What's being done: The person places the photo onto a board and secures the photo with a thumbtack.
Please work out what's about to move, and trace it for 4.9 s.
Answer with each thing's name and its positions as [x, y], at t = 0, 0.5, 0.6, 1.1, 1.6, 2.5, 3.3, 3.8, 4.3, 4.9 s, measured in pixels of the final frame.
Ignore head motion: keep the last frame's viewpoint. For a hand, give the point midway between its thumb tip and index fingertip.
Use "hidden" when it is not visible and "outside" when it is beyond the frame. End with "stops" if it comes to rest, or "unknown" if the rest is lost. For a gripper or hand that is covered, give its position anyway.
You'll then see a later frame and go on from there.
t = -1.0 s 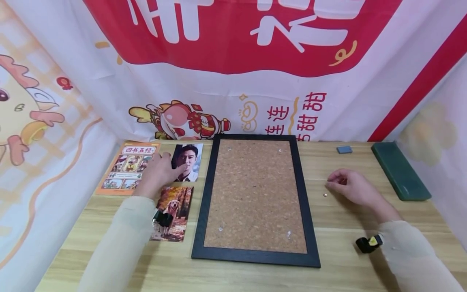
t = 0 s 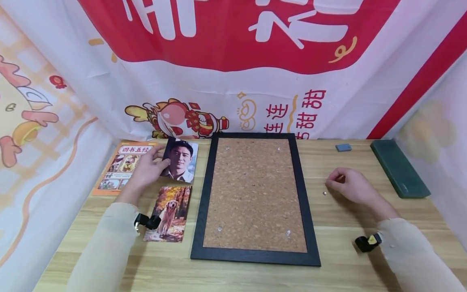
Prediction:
portrait photo of a man: [179, 160] [187, 157] [190, 156] [215, 157] [237, 159] [253, 159] stops
small metal thumbtack: [327, 181] [324, 179] [323, 179] [321, 174] [314, 171] [296, 165] [260, 142] [253, 140] stops
left hand: [165, 151] [173, 152] [176, 151] [200, 153] [223, 153] [240, 153] stops
right hand: [322, 183] [321, 180] [319, 179] [316, 176] [309, 173] [293, 167] [257, 143] [251, 141] stops

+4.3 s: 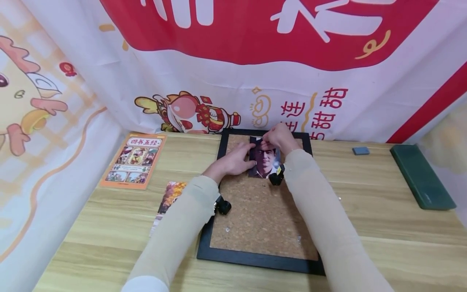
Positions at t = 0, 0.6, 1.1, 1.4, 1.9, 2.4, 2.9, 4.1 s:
photo of a golden retriever: [170, 199] [170, 199] [170, 199] [170, 199] [170, 199] [170, 199] [170, 199] [176, 210]
left hand: [251, 153] [251, 154] [251, 155] [252, 155] [250, 152] [231, 149] [207, 165] [169, 197]
right hand: [261, 139] [264, 138] [263, 142] [264, 142] [265, 139] [281, 140] [304, 155] [335, 197]

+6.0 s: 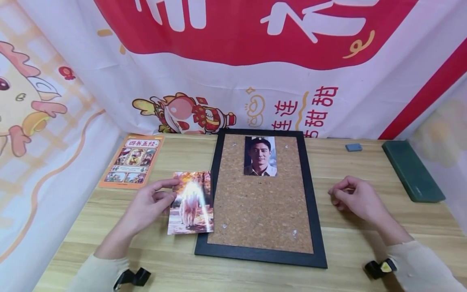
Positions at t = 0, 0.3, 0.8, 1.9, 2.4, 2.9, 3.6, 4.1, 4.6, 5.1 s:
photo of a golden retriever: [191, 203] [203, 204] [229, 207] [257, 206] stops
small metal thumbtack: [330, 191] [329, 190] [328, 187] [304, 189] [279, 185] [263, 181] stops
left hand: [174, 188] [187, 188] [211, 192] [241, 195] stops
right hand: [328, 190] [325, 189] [323, 188] [301, 191] [275, 187] [260, 182] stops

